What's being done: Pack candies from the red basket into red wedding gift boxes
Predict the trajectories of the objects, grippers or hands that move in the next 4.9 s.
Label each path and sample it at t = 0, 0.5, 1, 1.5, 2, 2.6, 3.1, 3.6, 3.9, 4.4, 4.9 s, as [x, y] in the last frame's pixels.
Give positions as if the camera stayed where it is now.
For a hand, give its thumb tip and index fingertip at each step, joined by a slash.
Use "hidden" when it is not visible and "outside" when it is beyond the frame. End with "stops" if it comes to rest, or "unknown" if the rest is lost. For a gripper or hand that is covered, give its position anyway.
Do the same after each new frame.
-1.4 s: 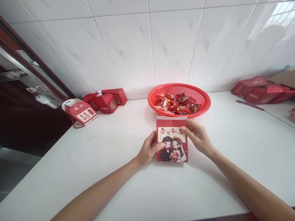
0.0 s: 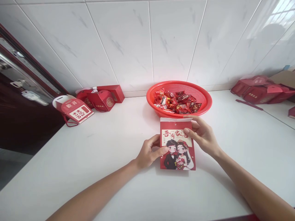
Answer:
red gift box with bride and groom picture: [177, 145] [177, 146] [177, 147] [177, 147] [177, 148] [177, 149] [177, 148] [176, 151] stops
left hand: [169, 148]/[170, 139] [170, 149]/[169, 139] [169, 149]/[169, 139] [170, 150]/[169, 139] [169, 150]/[168, 139] [170, 151]/[169, 139] [170, 151]/[169, 140] [162, 136]/[166, 131] [165, 131]/[169, 135] [165, 132]/[167, 138] [165, 131]/[166, 137]
right hand: [186, 130]/[183, 119] [184, 130]/[182, 121] [184, 129]/[182, 123] [183, 130]/[182, 123] [184, 131]/[182, 123] [187, 129]/[183, 124] [187, 127]/[183, 123] [186, 129]/[183, 126] [187, 133]/[183, 131] stops

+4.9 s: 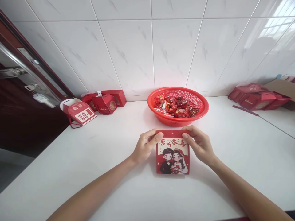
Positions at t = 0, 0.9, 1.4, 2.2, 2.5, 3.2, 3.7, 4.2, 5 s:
red gift box with bride and groom picture: [173, 152] [173, 151] [188, 136] [235, 118] [250, 118] [256, 117] stops
red gift box with cord handles: [79, 112] [79, 112] [79, 112] [79, 112] [79, 112] [79, 112] [79, 112] [79, 112] [78, 148]
left hand: [164, 133]/[165, 139] [153, 136]/[159, 138] [157, 136]/[162, 138] [162, 142]/[165, 148] [164, 143]/[166, 149] [166, 145]/[168, 151] [155, 134]/[158, 136] [77, 107]/[75, 105] [33, 142]/[28, 144]
right hand: [184, 133]/[181, 135] [184, 132]/[182, 134] [201, 122]/[200, 123] [249, 113]/[250, 111] [264, 115]/[264, 112] [255, 114]/[278, 102] [155, 177]/[147, 177] [155, 176]/[149, 177] [155, 174]/[151, 176]

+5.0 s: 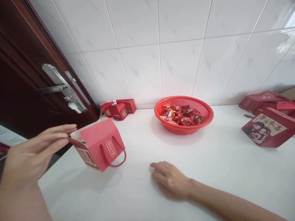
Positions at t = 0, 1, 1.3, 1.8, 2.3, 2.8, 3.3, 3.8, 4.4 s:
red gift box with cord handles: [98, 145] [165, 146] [162, 144] [161, 142] [161, 143] [161, 144] [161, 144] [162, 144] [163, 145]
left hand: [72, 137]/[69, 139] [153, 154]/[161, 155] [154, 149]/[157, 142] [151, 152]/[147, 136] [145, 141]/[147, 139] [147, 142]/[150, 140] [149, 141]/[152, 140] [150, 142]/[154, 142] [151, 143]/[154, 143]
right hand: [159, 179]/[155, 181] [174, 158]/[169, 147] [175, 156]/[172, 147] [178, 149]/[176, 137] [185, 140]/[182, 131] [189, 133]/[187, 126] [192, 106]/[190, 105] [181, 116]/[182, 110] [176, 110]/[179, 112]

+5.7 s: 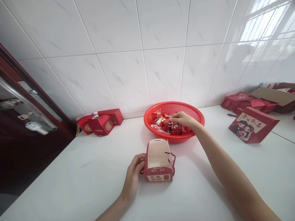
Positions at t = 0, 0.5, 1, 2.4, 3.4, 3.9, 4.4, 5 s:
dark red candy with white logo: hidden [167, 119] [161, 121] [154, 128] stops
left hand: [145, 160]/[148, 158] [137, 149]/[139, 149] [151, 129]/[154, 127] [155, 131]/[152, 123] [155, 130]/[154, 129] stops
right hand: [168, 120]/[171, 125] [169, 120]/[165, 113] [159, 123]/[160, 121] [156, 125]/[156, 124] [162, 113]/[163, 113] unknown

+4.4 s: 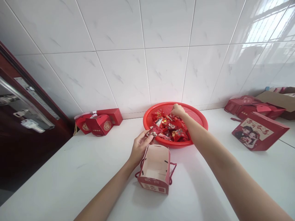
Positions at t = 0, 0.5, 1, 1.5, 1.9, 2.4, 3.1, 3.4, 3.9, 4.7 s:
orange-red wrapped candy: hidden hidden hidden hidden [155, 116] [152, 127] [151, 129] stops

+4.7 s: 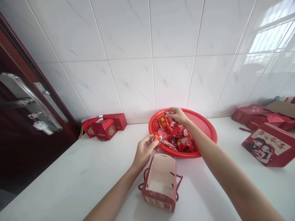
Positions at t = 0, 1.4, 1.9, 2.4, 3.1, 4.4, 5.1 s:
red gift box with cord handles: [160, 182] [160, 182] [160, 182] [160, 182] [160, 182] [160, 182] [165, 210]
dark red candy with white logo: [158, 140] hidden hidden hidden [162, 138] hidden [147, 207]
orange-red wrapped candy: [157, 138] hidden hidden [159, 139] [158, 133] [160, 158] [167, 197]
red candy with gold print: [163, 122] [141, 148] [151, 149] [160, 166] [160, 184] [160, 184] hidden
red wrapped candy: hidden [158, 166] [164, 183] stops
right hand: [164, 115]/[166, 113] [144, 156]/[141, 152] [154, 158]/[151, 153] [166, 170]/[170, 174] [166, 136]/[164, 131] [167, 156]/[164, 158] [172, 189]/[166, 199]

